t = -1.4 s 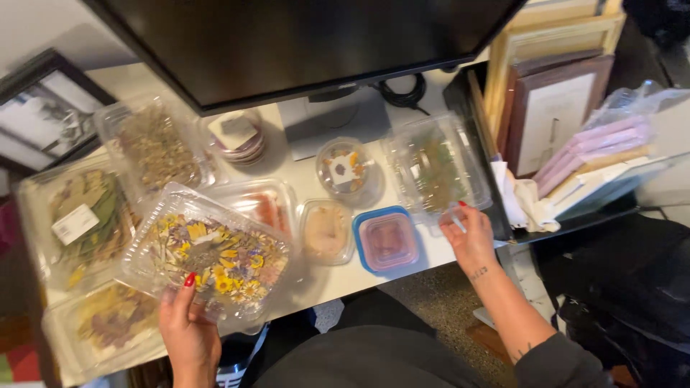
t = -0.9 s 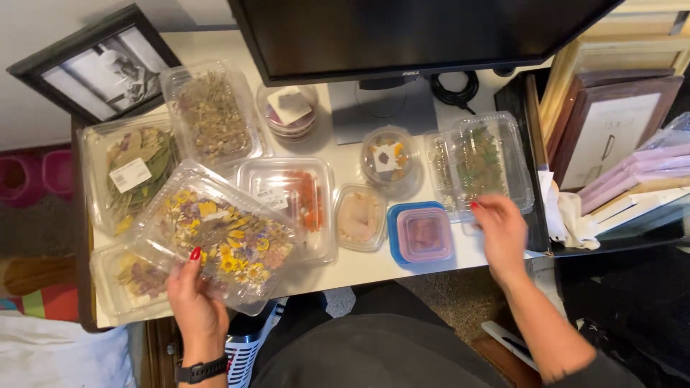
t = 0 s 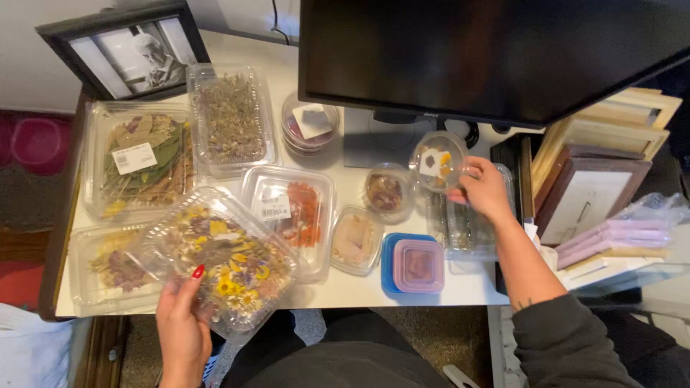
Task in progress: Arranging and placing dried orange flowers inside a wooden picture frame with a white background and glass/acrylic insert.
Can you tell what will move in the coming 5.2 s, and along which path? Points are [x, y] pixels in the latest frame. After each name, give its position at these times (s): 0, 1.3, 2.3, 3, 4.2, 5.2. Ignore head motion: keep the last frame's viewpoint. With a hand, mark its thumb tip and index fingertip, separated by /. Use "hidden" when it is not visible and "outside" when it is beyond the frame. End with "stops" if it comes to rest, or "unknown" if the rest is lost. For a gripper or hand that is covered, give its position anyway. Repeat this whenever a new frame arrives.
clear clamshell of yellow and purple flowers: [221, 262] [243, 261] [244, 261] [254, 261] [266, 230] [266, 230]
round clear tub of yellow flowers: [439, 162] [420, 168] [389, 183] [381, 190] stops
round clear tub of pink and purple petals: [310, 122] [310, 122] [310, 122] [310, 122] [305, 266] [328, 328]
round clear lid with large label: [312, 119] [312, 119] [312, 119] [312, 119] [309, 261] [330, 323]
left hand: [195, 275]/[188, 260] [216, 274]/[214, 258] [217, 275]/[215, 259] [231, 272]/[231, 259] [234, 267]/[255, 240] [308, 280]/[347, 291]
right hand: [462, 179]/[463, 162] [442, 184]/[444, 166] [413, 194]/[411, 179] [379, 155]/[380, 143] [332, 244]/[311, 210] outside/[330, 379]

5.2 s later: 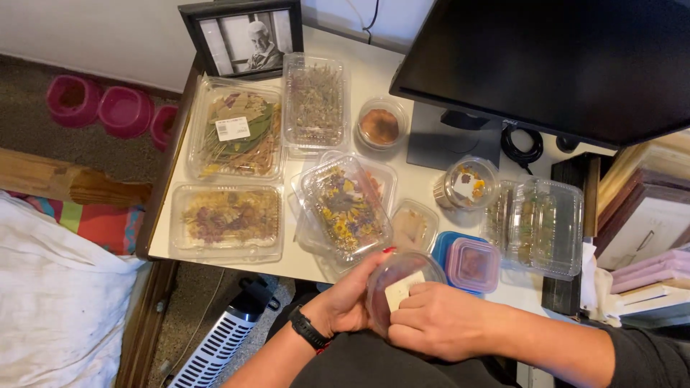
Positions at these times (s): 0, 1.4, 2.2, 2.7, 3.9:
round clear tub of pink and purple petals: [404, 293] [395, 290] [398, 277] [420, 238] [426, 150]
round clear lid with large label: [408, 289] [441, 218] [402, 275] [420, 241] [428, 150]
left hand: [385, 250]/[419, 266] [372, 237]/[419, 254] [360, 237]/[411, 244] [365, 239]/[388, 245] [333, 243]/[312, 242]
right hand: [409, 346]/[409, 334] [481, 194]/[472, 200] [431, 303]/[438, 269] [448, 233]/[441, 220] [447, 147]/[448, 127]

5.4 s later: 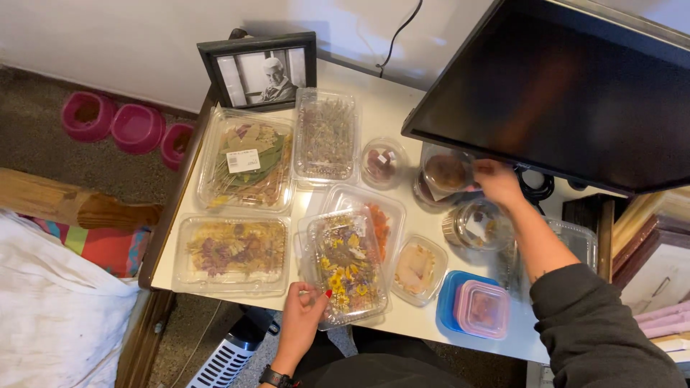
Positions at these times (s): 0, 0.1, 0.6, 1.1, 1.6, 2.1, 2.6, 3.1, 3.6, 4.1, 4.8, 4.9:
clear clamshell of yellow and purple flowers: [345, 266] [345, 266] [343, 265] [309, 256] [209, 249] [223, 244] stops
round clear tub of dark red flowers: [382, 163] [382, 163] [382, 163] [382, 163] [388, 157] [396, 207] [370, 286] [396, 327] [409, 350] [415, 349] [411, 357] [412, 360]
round clear lid with two small stickers: [383, 160] [383, 160] [383, 160] [383, 160] [388, 154] [397, 205] [372, 284] [400, 327] [414, 349] [417, 348] [416, 358] [418, 363]
left hand: [327, 296]/[315, 289] [327, 296]/[315, 289] [324, 298]/[314, 290] [290, 297]/[278, 285] [200, 287]/[184, 288] [214, 279]/[184, 278] [320, 306]/[353, 247] [357, 281]/[406, 283] [382, 294]/[427, 321] [389, 294]/[431, 322] [382, 301]/[425, 317] [382, 311]/[423, 319]
right hand: [475, 174]/[472, 165] [475, 177]/[472, 168] [478, 179]/[481, 168] [398, 172]/[392, 174] [406, 172]/[400, 179] [427, 218]/[424, 234] [405, 326]/[395, 341] [452, 383]/[434, 369] outside outside [447, 332]/[456, 314] [443, 325]/[441, 306]

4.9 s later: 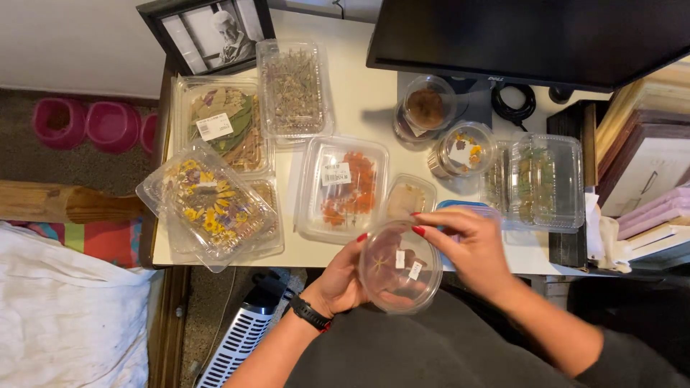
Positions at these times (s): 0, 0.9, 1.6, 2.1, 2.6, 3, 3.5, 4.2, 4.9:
round clear tub of dark red flowers: [397, 266] [395, 276] [376, 261] [375, 261] [388, 268] [372, 259] [385, 223] [366, 107] [363, 109]
round clear lid with two small stickers: [401, 266] [401, 283] [439, 328] [436, 327] [410, 284] [374, 257] [387, 219] [366, 102] [363, 106]
clear rectangular container of orange flowers: [344, 189] [344, 189] [344, 189] [344, 189] [344, 189] [344, 189] [344, 189] [347, 195] [348, 205]
left hand: [365, 231]/[406, 233] [367, 239]/[411, 234] [330, 225]/[389, 211] [324, 226]/[387, 210] [347, 236]/[407, 230] [321, 222]/[371, 230] [335, 221]/[375, 226] [336, 241]/[335, 241] [328, 245]/[330, 249]
right hand: [423, 232]/[419, 215] [428, 243]/[423, 242] [467, 352]/[497, 353] [465, 352]/[490, 352] [419, 301]/[424, 290] [394, 242]/[401, 201] [421, 220]/[406, 206] [386, 116]/[390, 109] [399, 173]/[394, 163]

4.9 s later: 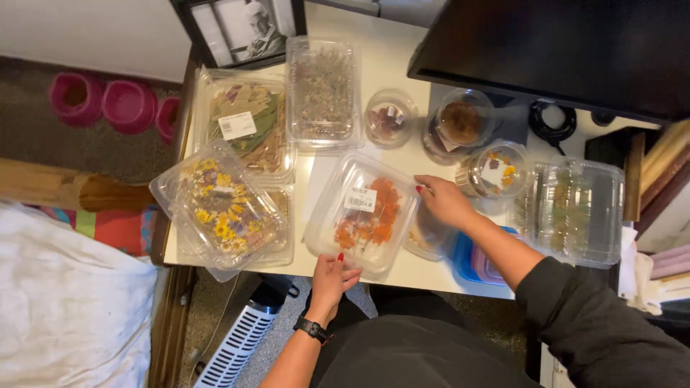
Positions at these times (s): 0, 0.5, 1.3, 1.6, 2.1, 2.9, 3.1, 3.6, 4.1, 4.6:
clear rectangular container of orange flowers: [363, 213] [386, 215] [440, 251] [430, 231] [406, 265] [435, 287] [437, 286] [437, 288] [439, 284] [449, 284]
left hand: [341, 256]/[342, 259] [340, 257]/[345, 254] [380, 265]/[384, 203] [327, 227]/[341, 197] [319, 205]/[339, 196] [352, 214]/[374, 210] [353, 215]/[375, 210] [352, 217]/[375, 211] [354, 216]/[377, 211] [368, 223]/[391, 211]
right hand: [422, 188]/[417, 177] [469, 208]/[463, 190] [474, 211]/[459, 156] [455, 195]/[444, 149] [450, 241]/[447, 174] [371, 217]/[365, 205] [377, 215]/[369, 205] [377, 219]/[367, 207] [371, 212]/[374, 207] [384, 208]/[389, 211]

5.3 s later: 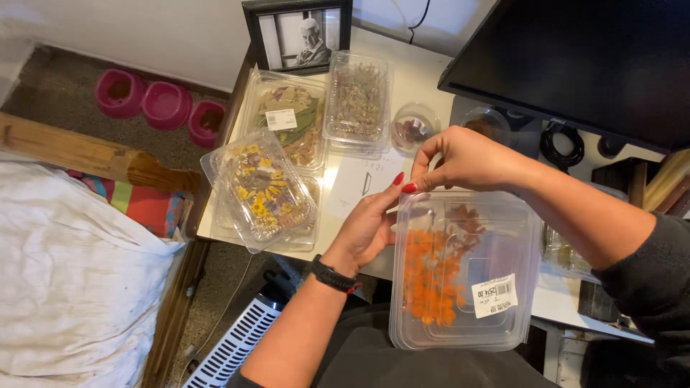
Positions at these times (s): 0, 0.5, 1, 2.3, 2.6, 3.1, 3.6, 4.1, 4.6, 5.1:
clear rectangular container of orange flowers: [465, 269] [461, 268] [464, 271] [471, 276] [473, 281] [463, 274] [460, 270] [464, 273] [465, 266] [447, 229]
left hand: [397, 184]/[417, 190] [395, 186]/[411, 191] [407, 189]/[419, 193] [413, 201]/[426, 200] [416, 203]/[429, 204] [397, 192]/[415, 194] [398, 185]/[418, 189] [410, 193]/[412, 208] [399, 189]/[404, 199] [359, 200]/[364, 205]
right hand: [414, 189]/[419, 185] [405, 189]/[405, 182] [405, 195]/[410, 190] [411, 202]/[407, 204] [414, 204]/[411, 208] [404, 206]/[403, 202] [409, 205]/[404, 196] [405, 204]/[406, 196] [408, 201]/[404, 196] [464, 191]/[449, 133]

